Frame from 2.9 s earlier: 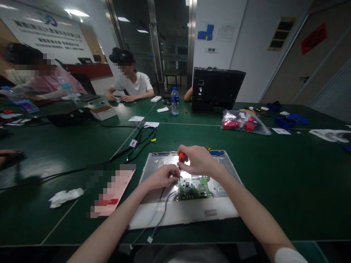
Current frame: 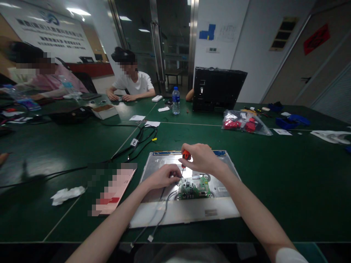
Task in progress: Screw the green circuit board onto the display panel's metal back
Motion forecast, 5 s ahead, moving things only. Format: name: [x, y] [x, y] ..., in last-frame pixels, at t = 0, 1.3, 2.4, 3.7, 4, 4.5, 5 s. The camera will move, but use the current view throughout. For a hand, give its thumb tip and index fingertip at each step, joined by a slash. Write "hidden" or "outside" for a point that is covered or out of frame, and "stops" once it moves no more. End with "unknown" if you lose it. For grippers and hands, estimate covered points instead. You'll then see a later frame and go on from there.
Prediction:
orange and black screwdriver: [185, 158] [184, 159] [187, 155] [218, 181] [217, 184] [215, 185] [208, 180]
left hand: [179, 180]/[180, 180] [179, 180]/[180, 180] [178, 177]/[179, 177] [169, 190]/[173, 193] [176, 198]/[180, 197] stops
right hand: [180, 160]/[183, 155] [178, 162]/[181, 155] [179, 157]/[186, 152] [217, 180]/[218, 178] [214, 183]/[216, 182] [212, 185]/[214, 184] [203, 177]/[205, 179]

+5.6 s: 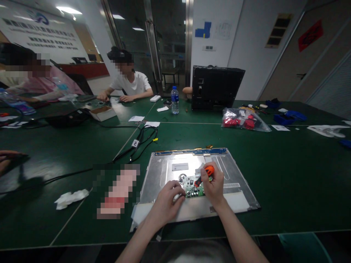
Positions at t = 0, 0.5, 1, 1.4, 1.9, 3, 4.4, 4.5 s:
orange and black screwdriver: [206, 174] [204, 176] [204, 177] [203, 179] [188, 174] [189, 174] [190, 177] [189, 177]
right hand: [201, 170]/[203, 174] [200, 173]/[201, 175] [199, 174]/[200, 176] [198, 176]/[200, 177] [184, 179]/[183, 167] [187, 179]/[184, 165] [183, 180]/[184, 166] [183, 181]/[184, 167]

